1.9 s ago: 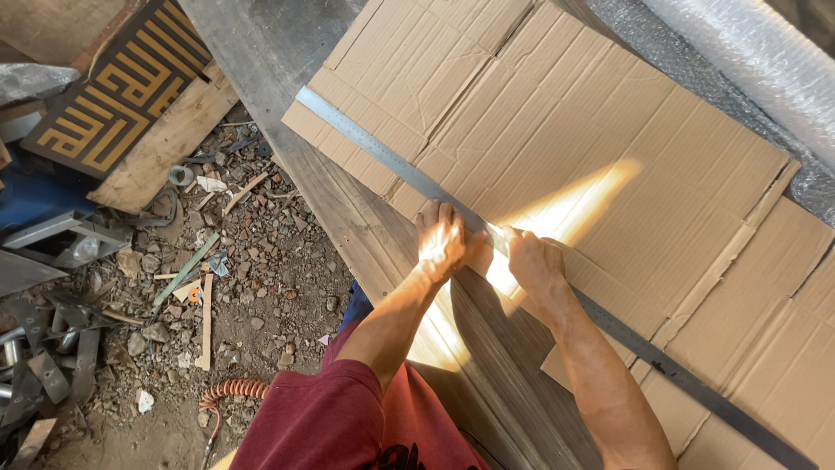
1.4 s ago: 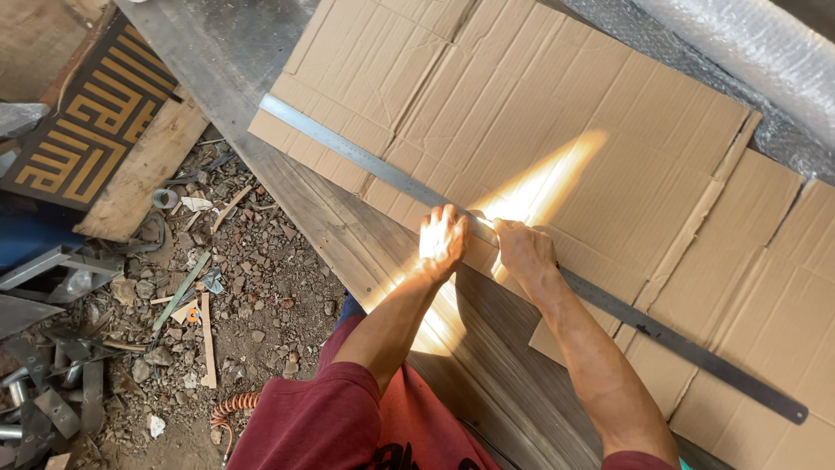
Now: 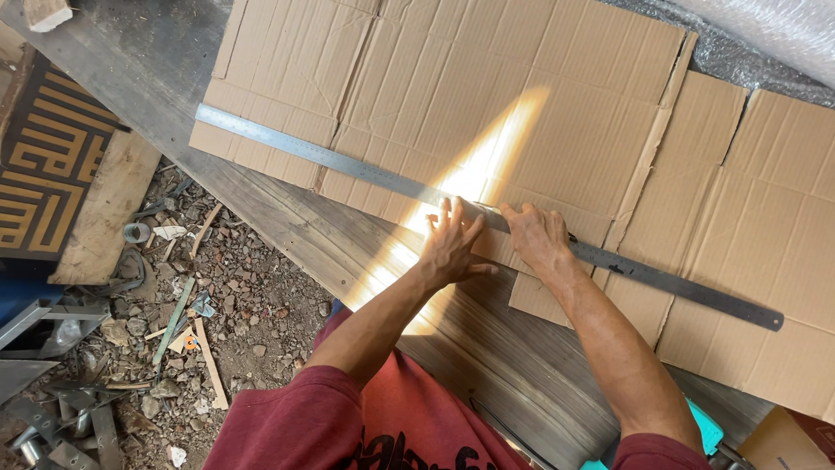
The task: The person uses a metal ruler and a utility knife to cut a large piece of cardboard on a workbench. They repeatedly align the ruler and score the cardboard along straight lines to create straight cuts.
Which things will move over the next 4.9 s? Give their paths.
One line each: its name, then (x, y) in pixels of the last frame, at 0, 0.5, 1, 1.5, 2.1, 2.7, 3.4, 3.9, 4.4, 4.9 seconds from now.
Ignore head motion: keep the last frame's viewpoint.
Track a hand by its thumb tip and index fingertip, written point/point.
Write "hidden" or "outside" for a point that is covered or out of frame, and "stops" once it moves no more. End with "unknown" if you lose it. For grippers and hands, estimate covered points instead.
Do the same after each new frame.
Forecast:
long steel ruler: (480, 214) (485, 216) (481, 215) (484, 217) (477, 214) (471, 212) (467, 208) (464, 209) (463, 222) (449, 238)
yellow utility knife: (522, 221) (547, 231) (569, 243) (608, 256) (632, 264) (654, 274) (664, 278) (680, 281) (619, 268) (577, 251)
left hand: (482, 261)/(482, 217) (497, 276)/(477, 227) (517, 296)/(501, 231) (531, 315)/(525, 238) (550, 323)/(551, 245) (557, 324)/(553, 251) (570, 332)/(585, 254) (564, 328)/(586, 259) (550, 290)/(564, 259) (507, 281)/(505, 255)
right hand: (517, 220)/(504, 214) (536, 230)/(525, 221) (557, 240)/(549, 235) (597, 254)/(586, 249) (624, 261)/(608, 252) (640, 272)/(626, 259) (651, 274)/(639, 262) (670, 282)/(673, 273) (612, 275)/(618, 270) (571, 267)/(582, 261)

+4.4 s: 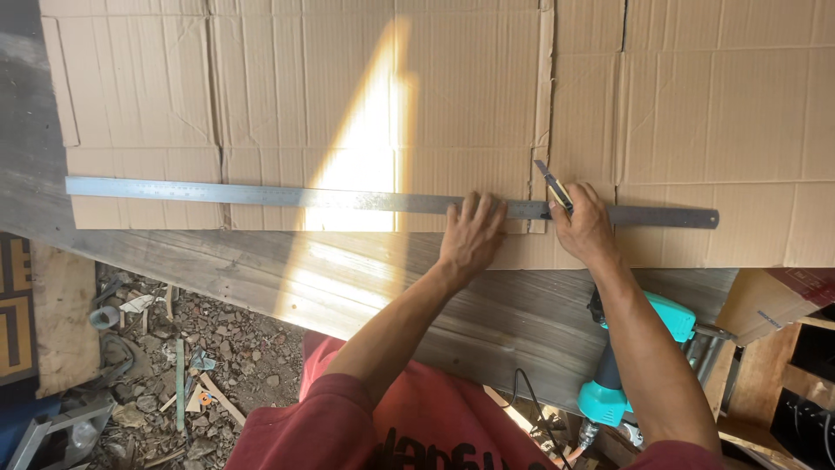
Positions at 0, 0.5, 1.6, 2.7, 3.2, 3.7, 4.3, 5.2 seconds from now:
long steel ruler: (394, 202) (386, 223) (375, 224) (367, 203) (396, 177) (382, 167) (397, 158) (343, 152)
yellow utility knife: (560, 193) (513, 192) (318, 211) (345, 186) (342, 162) (342, 150) (348, 144) (221, 123)
large flattened cardboard sheet: (307, 85) (307, 85) (307, 85) (307, 85) (312, 90) (311, 101) (326, 127) (315, 119)
left hand: (501, 239)/(504, 204) (458, 245)/(447, 220) (257, 238)/(225, 196) (132, 169)/(85, 161) (111, 157)/(85, 171) (100, 151)/(96, 165) (130, 188)/(120, 176) (117, 126)/(121, 121)
right hand: (555, 203)/(560, 196) (512, 210)/(522, 200) (320, 237)/(327, 213) (337, 209)/(349, 187) (340, 181)/(346, 158) (341, 168)/(348, 140) (347, 157)/(352, 129) (219, 130)/(211, 116)

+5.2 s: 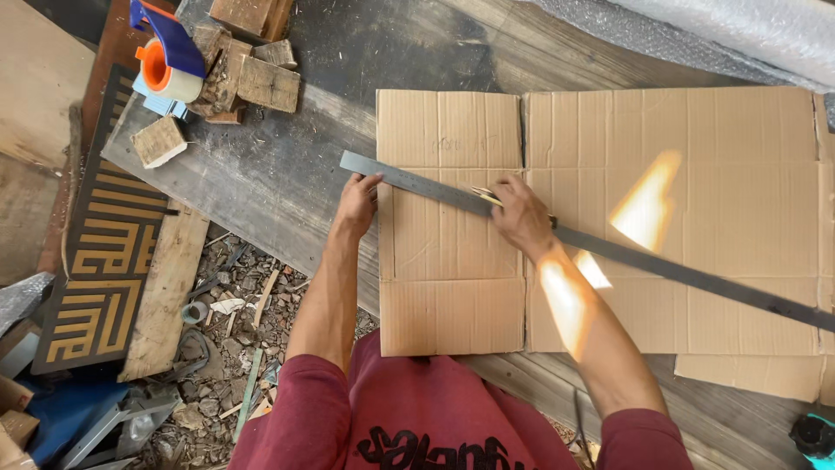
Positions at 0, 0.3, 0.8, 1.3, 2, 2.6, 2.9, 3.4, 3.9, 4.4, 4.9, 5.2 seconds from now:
long steel ruler: (613, 252) (600, 240) (587, 222) (600, 151) (597, 139) (601, 145) (590, 140) (589, 154) (574, 178) (584, 213) (622, 319) (657, 376)
yellow utility knife: (500, 202) (446, 172) (442, 162) (472, 142) (474, 140) (471, 144) (483, 145) (465, 149) (435, 147) (427, 150) (511, 153) (610, 197)
large flattened cardboard sheet: (603, 222) (541, 225) stops
left hand: (381, 177)/(376, 171) (395, 169)/(383, 152) (384, 153)/(337, 137) (386, 150)/(380, 137) (384, 144)/(384, 140) (386, 146)/(382, 144) (374, 138)/(375, 134) (359, 137)/(359, 133) (331, 126)/(330, 121) (372, 135)/(342, 119) (465, 112)/(444, 94) (567, 161)/(565, 140)
right hand: (496, 208)/(490, 194) (445, 180)/(440, 170) (430, 158)/(439, 168) (455, 146)/(471, 145) (454, 141)/(464, 136) (448, 144)/(467, 140) (452, 153)/(477, 134) (442, 157)/(476, 127) (435, 162)/(442, 146) (430, 166)/(440, 158) (503, 174)/(513, 174) (597, 217)/(601, 221)

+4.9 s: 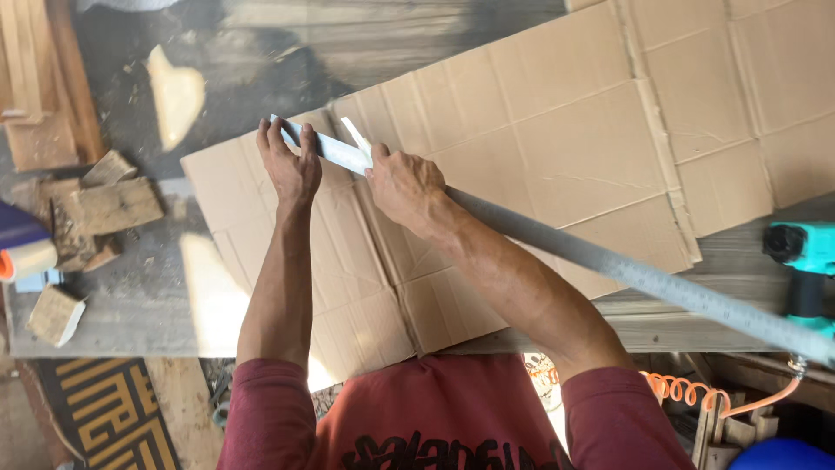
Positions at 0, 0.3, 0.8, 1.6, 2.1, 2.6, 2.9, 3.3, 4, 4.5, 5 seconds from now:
long steel ruler: (555, 243) (610, 278) (668, 275) (679, 259) (679, 262) (685, 266) (680, 283) (682, 279) (684, 277) (681, 268) (684, 270)
yellow utility knife: (367, 148) (479, 141) (612, 158) (683, 182) (682, 237) (681, 235) (680, 227) (695, 228) stops
left hand: (308, 128)/(280, 120) (431, 119)/(418, 101) (596, 169)/(611, 142) (635, 177)/(650, 132) (641, 197)/(654, 135) (644, 199)/(653, 138) (649, 227)/(673, 191) (665, 223)/(673, 186) stops
right hand: (371, 173)/(381, 165) (476, 167)/(485, 165) (602, 176)/(612, 176) (675, 197)/(684, 192) (666, 242)/(689, 232) (655, 243)/(681, 249) (650, 235)/(681, 242) (664, 236)/(685, 238) stops

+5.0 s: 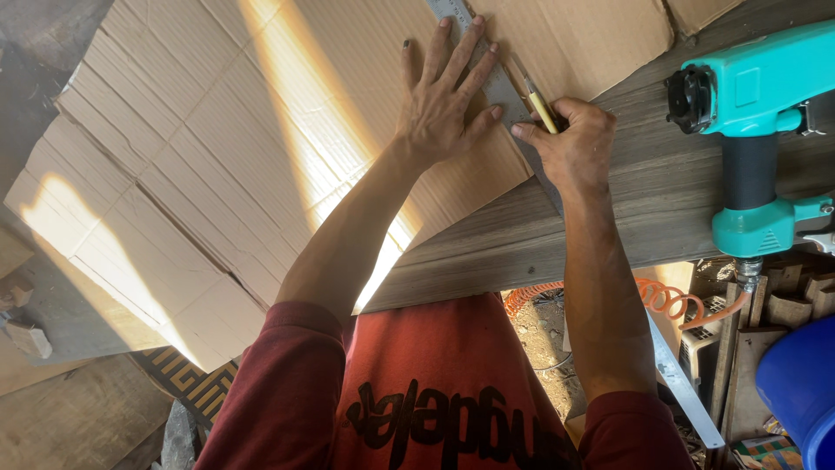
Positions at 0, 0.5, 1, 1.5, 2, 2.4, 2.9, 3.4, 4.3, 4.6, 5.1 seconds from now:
long steel ruler: (541, 176) (540, 175) (538, 174) (538, 174) (538, 176) (534, 166) (526, 150) (526, 146) (501, 87) (500, 78) (494, 74)
yellow utility knife: (540, 108) (539, 112) (538, 112) (536, 107) (536, 107) (539, 106) (545, 112) (544, 108) outside outside outside
left hand: (505, 109)/(496, 43) (501, 113)/(494, 46) (499, 117)/(493, 50) (499, 112)/(491, 43) (500, 116)/(494, 49) (482, 57)/outside (469, 11)/outside (469, 7)/outside (457, 0)/outside (464, 1)/outside (463, 2)/outside
right hand: (510, 128)/(530, 123) (505, 133)/(531, 128) (508, 126)/(526, 126) (508, 121)/(526, 120) (507, 126)/(527, 122) (511, 126)/(530, 122) (515, 131)/(533, 127) (515, 128)/(533, 125) outside outside outside

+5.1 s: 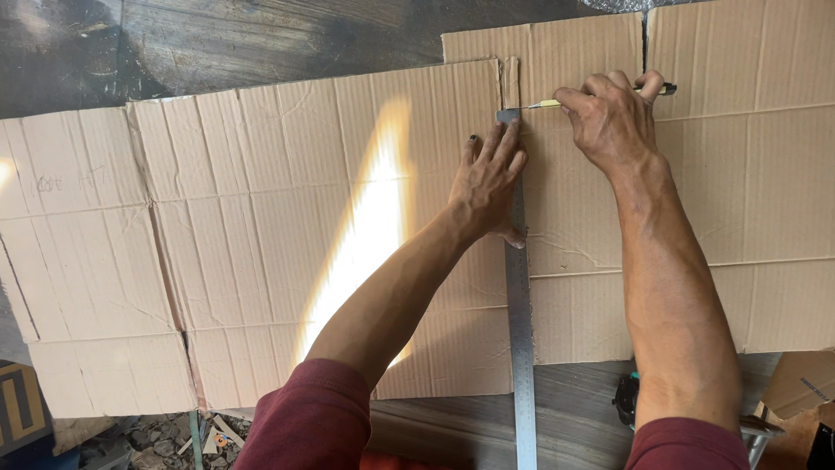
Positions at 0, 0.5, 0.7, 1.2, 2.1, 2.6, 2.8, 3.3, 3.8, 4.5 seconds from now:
yellow utility knife: (594, 98) (594, 96) (601, 97) (595, 99) (584, 97) (563, 96) (547, 90) (538, 87) (550, 150) (530, 241)
right hand: (566, 106)/(560, 106) (571, 101)/(565, 110) (581, 100)/(571, 110) (565, 107)/(561, 99) (550, 109)/(550, 109) (549, 127)/(558, 128) (523, 113)/(525, 96) (523, 112)/(526, 108) (524, 171)/(534, 161) (505, 273)/(531, 253)

